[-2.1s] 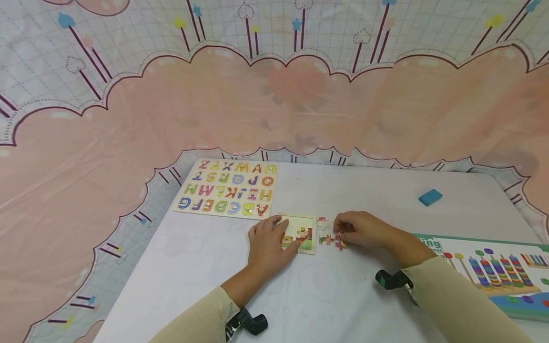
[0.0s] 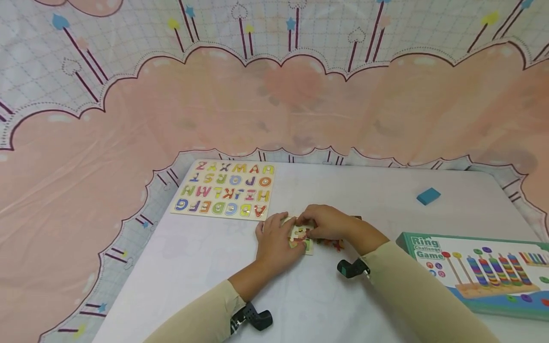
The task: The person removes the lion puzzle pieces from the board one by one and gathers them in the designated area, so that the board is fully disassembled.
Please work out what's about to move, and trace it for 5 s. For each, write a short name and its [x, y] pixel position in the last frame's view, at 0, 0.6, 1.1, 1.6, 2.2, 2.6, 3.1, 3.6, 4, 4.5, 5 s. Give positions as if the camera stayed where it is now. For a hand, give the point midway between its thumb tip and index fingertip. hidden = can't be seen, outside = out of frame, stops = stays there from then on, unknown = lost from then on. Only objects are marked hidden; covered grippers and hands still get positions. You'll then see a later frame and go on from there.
cream and brown edge puzzle piece: [303, 232] [302, 233] [300, 232] [300, 230] [323, 228] [340, 230] [354, 236] [355, 239] stops
right hand: [295, 230] [296, 231] [297, 231] [298, 227] [318, 225] [334, 226] [345, 233] [346, 239] [345, 240] [340, 239] [324, 238]

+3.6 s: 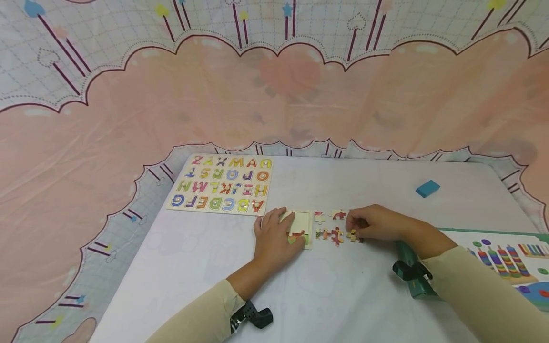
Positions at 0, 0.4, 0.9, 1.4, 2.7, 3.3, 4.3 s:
left hand: [292, 225] [292, 225] [291, 228] [285, 231] [268, 233] stops
right hand: [345, 234] [343, 235] [339, 234] [322, 234] [274, 233] stops

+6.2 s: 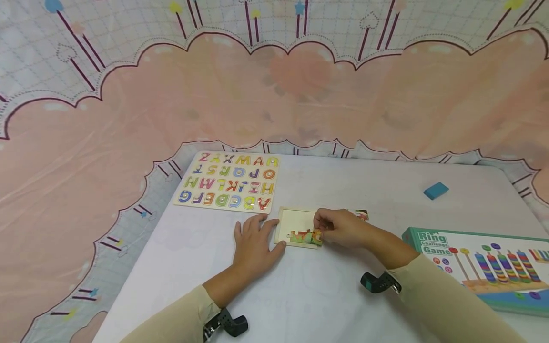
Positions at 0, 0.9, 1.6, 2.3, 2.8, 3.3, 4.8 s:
orange and green corner puzzle piece: [317, 235] [326, 250] stops
left hand: [276, 231] [276, 231] [287, 231] [291, 232] stops
right hand: [313, 232] [320, 245] [316, 242] [295, 234] stops

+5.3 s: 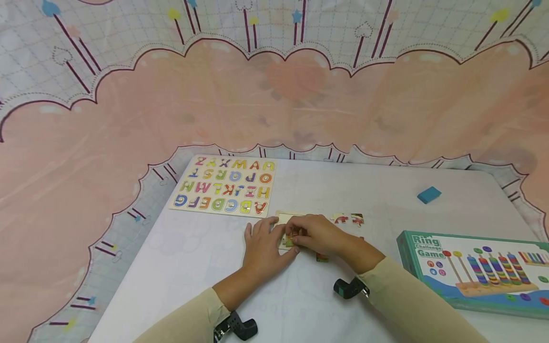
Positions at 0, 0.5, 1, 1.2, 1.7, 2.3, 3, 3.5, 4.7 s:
green and orange edge puzzle piece: [291, 239] [301, 236] [318, 241] [326, 245] [338, 255] [340, 259] stops
right hand: [284, 237] [293, 231] [313, 237] [319, 241] [329, 253] [330, 257] [326, 249] [314, 239] [296, 243]

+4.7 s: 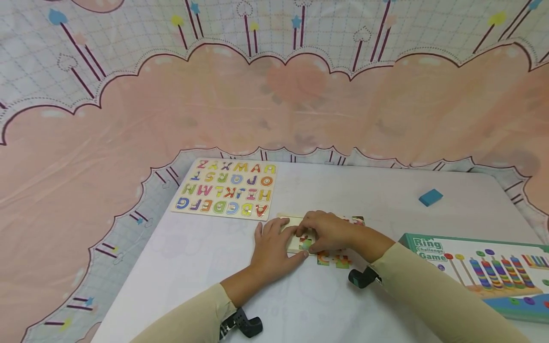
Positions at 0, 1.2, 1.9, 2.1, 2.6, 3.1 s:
green and red corner puzzle piece: [306, 243] [309, 242] [327, 249] [333, 250] [351, 255] [365, 261]
right hand: [297, 245] [301, 241] [321, 247] [326, 249] [340, 254] [353, 261]

